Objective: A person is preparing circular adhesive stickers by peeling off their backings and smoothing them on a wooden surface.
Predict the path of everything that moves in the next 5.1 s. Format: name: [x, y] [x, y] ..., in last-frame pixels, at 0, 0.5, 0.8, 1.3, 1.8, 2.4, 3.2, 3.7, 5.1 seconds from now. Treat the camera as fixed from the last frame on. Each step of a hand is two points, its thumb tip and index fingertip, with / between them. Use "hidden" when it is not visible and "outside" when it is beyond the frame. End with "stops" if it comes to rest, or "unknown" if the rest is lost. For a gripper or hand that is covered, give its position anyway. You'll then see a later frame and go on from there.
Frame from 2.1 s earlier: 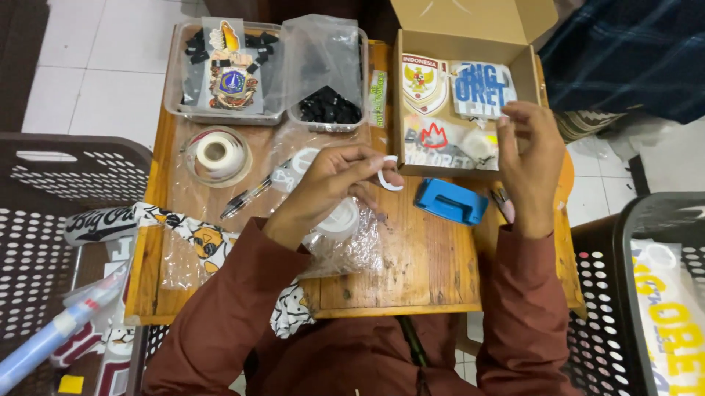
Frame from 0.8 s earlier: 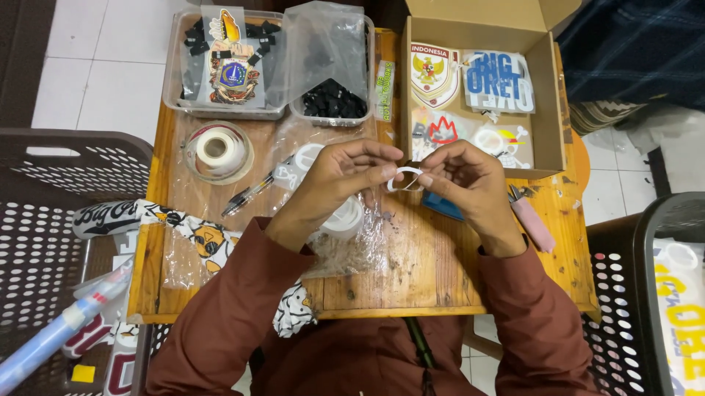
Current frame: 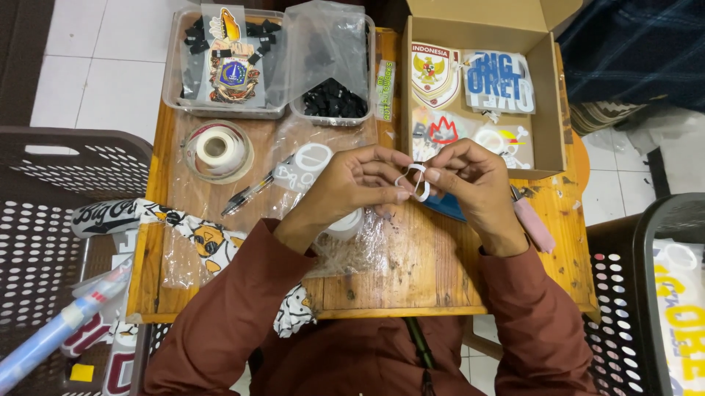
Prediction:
white ring-shaped sticker scrap: [414, 181] [413, 176] [415, 177] [409, 178] [403, 171] [580, 178] [565, 189] [556, 195] [556, 195]
translucent Big Oret sticker with white circle: [305, 166] [305, 166] [305, 166] [305, 166] [305, 166] [305, 166] [305, 166] [305, 166] [348, 127]
left hand: [407, 198]/[411, 163] [400, 193]/[403, 160] [398, 187]/[402, 158] [411, 198]/[413, 177] [406, 180]/[410, 168] [402, 168]/[408, 156] [294, 237]/[291, 202] [339, 238]/[312, 206] [344, 138]/[330, 109]
right hand: [428, 173]/[437, 163] [434, 167]/[441, 159] [436, 165]/[439, 155] [424, 175]/[424, 161] [411, 178]/[410, 160] [590, 181]/[599, 178] [522, 200]/[525, 190] [343, 227]/[345, 193] [381, 156]/[377, 134]

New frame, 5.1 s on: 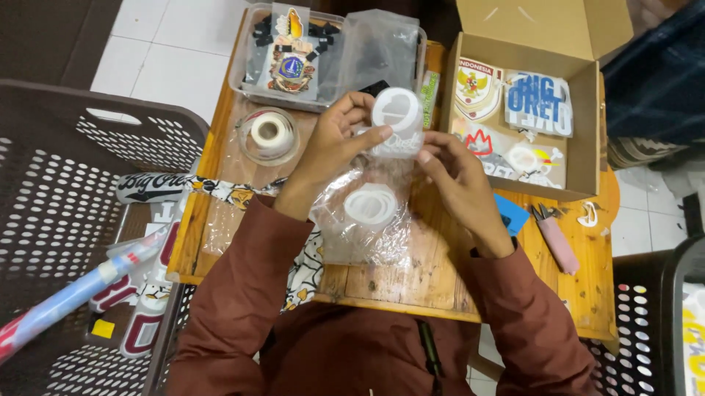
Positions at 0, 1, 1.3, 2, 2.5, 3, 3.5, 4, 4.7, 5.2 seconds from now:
translucent Big Oret sticker with white circle: [394, 123] [410, 134] [408, 132] [401, 132] [397, 131] [378, 110] [392, 120] [405, 128] [401, 122] [402, 122]
translucent Big Oret sticker with white circle: [395, 124] [411, 135] [409, 133] [407, 134] [411, 137] [434, 120] [436, 118] [422, 131] [425, 124] [418, 131]
left hand: [391, 132]/[380, 105] [393, 137]/[391, 113] [392, 134]/[389, 108] [394, 138]/[392, 120] [392, 133]/[391, 119] [369, 106]/[370, 100] [384, 121]/[381, 112] [398, 138]/[399, 127] [394, 130]/[393, 122] [387, 125]/[391, 118]
right hand: [421, 155]/[419, 135] [427, 152]/[425, 135] [423, 154]/[427, 130] [423, 155]/[434, 136] [426, 150]/[434, 146] [450, 137]/[454, 135] [438, 145]/[444, 143] [402, 165]/[412, 151] [445, 137]/[453, 132] [437, 141]/[442, 132]

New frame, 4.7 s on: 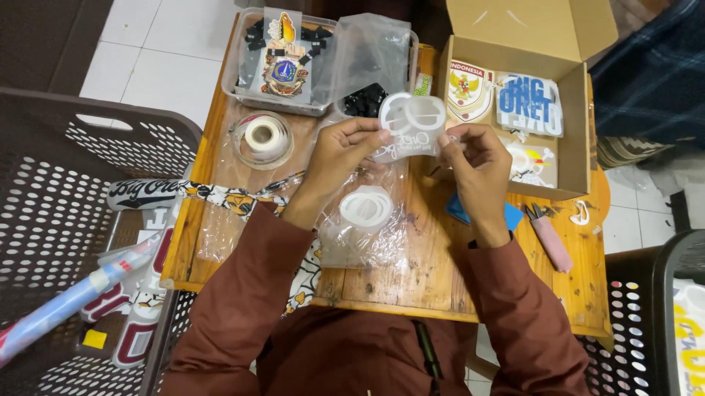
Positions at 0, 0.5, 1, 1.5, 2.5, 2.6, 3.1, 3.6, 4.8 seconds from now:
translucent Big Oret sticker with white circle: [397, 125] [397, 125] [385, 116] [408, 135] [399, 134] stops
translucent Big Oret sticker with white circle: [420, 126] [413, 134] [432, 121] [412, 137] [400, 135] stops
left hand: [390, 133]/[388, 125] [382, 129]/[386, 121] [373, 123]/[375, 113] [398, 147]/[398, 127] [381, 129]/[383, 132] [379, 130]/[380, 135] [394, 141]/[391, 120] stops
right hand: [440, 140]/[448, 135] [432, 144]/[436, 135] [460, 135]/[462, 130] [393, 172]/[399, 158] [423, 153]/[432, 137] [421, 153]/[430, 137] [424, 149]/[429, 136] [418, 159]/[427, 130] [421, 156]/[426, 134]

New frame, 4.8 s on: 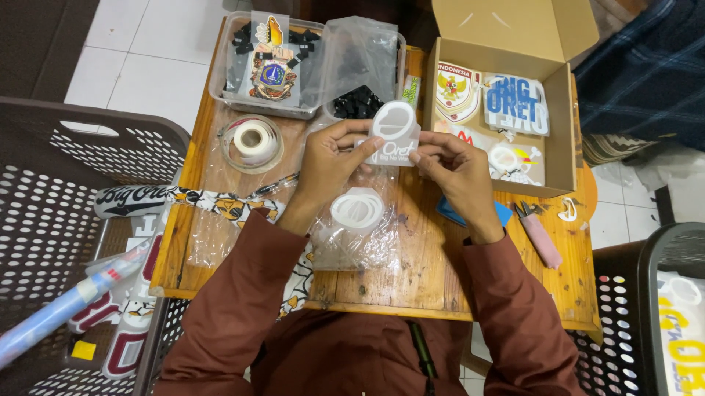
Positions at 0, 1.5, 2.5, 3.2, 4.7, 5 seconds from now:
translucent Big Oret sticker with white circle: [392, 133] [387, 142] [400, 153] [407, 157] stops
translucent Big Oret sticker with white circle: [393, 134] [387, 142] [400, 153] [407, 157] stops
pink thread snips: [539, 236] [539, 236] [578, 236] [452, 174] [449, 173] [447, 174]
left hand: [381, 140]/[378, 123] [386, 148]/[381, 121] [397, 162]/[407, 146] [404, 170]/[415, 148] [407, 175]/[416, 153] [408, 176]/[416, 152]
right hand: [410, 157]/[415, 136] [452, 141]/[455, 122] [570, 247]/[571, 232] [458, 165]/[435, 177] [458, 173]/[442, 175] [455, 175]/[439, 176]

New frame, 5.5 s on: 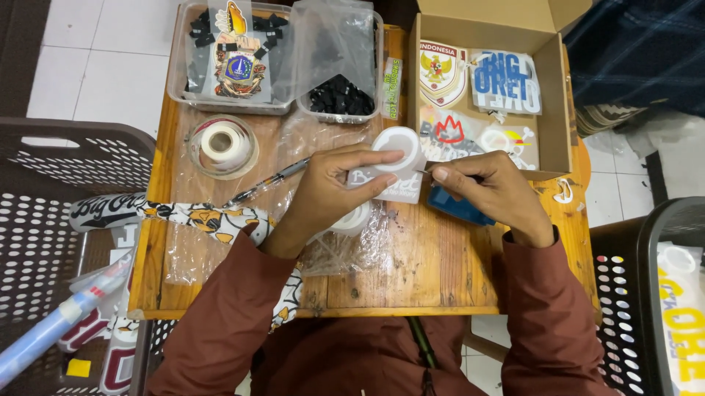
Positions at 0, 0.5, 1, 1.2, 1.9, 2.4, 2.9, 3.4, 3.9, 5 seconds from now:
translucent Big Oret sticker with white circle: [393, 164] [394, 165] [396, 169] [398, 171] [396, 172] [409, 166] [395, 152] [403, 165] [404, 170] [407, 173]
translucent Big Oret sticker with white circle: [393, 164] [394, 165] [396, 169] [398, 171] [396, 172] [409, 166] [395, 152] [403, 165] [404, 170] [407, 173]
pink thread snips: [435, 169] [433, 170] [445, 174] [446, 175] [494, 157] [468, 155] [453, 158] [446, 190] [440, 196] [440, 196]
left hand: [394, 180]/[400, 154] [393, 180]/[401, 154] [396, 184]/[404, 158] [397, 185]/[406, 159] [390, 185]/[402, 160] [396, 180]/[398, 145] [393, 181]/[403, 153] [396, 193]/[409, 164] [395, 198]/[411, 173] [389, 204]/[408, 179]
right hand: [440, 173]/[428, 184] [436, 174]/[429, 190] [432, 178]/[419, 179] [435, 180]/[422, 180] [472, 158]/[463, 152] [422, 155]/[439, 172] [422, 153]/[441, 175] [449, 185]/[445, 202] [440, 192]/[440, 206] [438, 197]/[441, 211]

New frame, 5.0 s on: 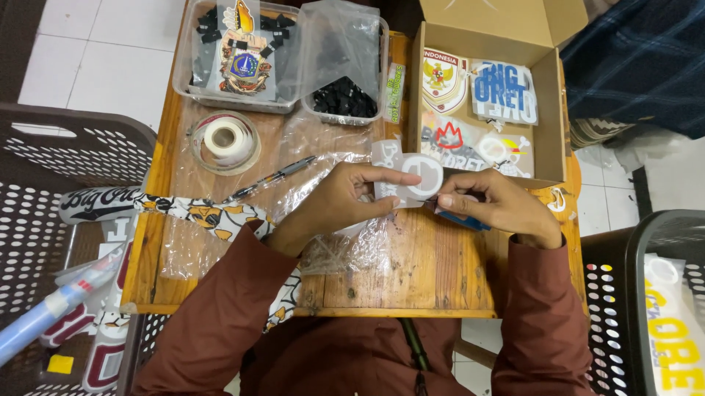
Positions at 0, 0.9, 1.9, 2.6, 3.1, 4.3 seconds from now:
translucent Big Oret sticker with white circle: [408, 175] [408, 172] [404, 163] [384, 143] [369, 128] [366, 118]
translucent Big Oret sticker with white circle: [408, 175] [408, 172] [404, 163] [384, 143] [369, 128] [366, 118]
pink thread snips: [441, 198] [439, 196] [442, 193] [529, 233] [540, 241] [540, 241]
left hand: [389, 204]/[409, 181] [398, 201]/[415, 174] [394, 198]/[411, 170] [385, 178]/[395, 144] [375, 162]/[381, 127] [372, 155]/[377, 120]
right hand: [437, 199]/[440, 213] [433, 195]/[434, 208] [441, 191]/[441, 206] [518, 241]/[526, 224] [439, 333]/[437, 336] unknown

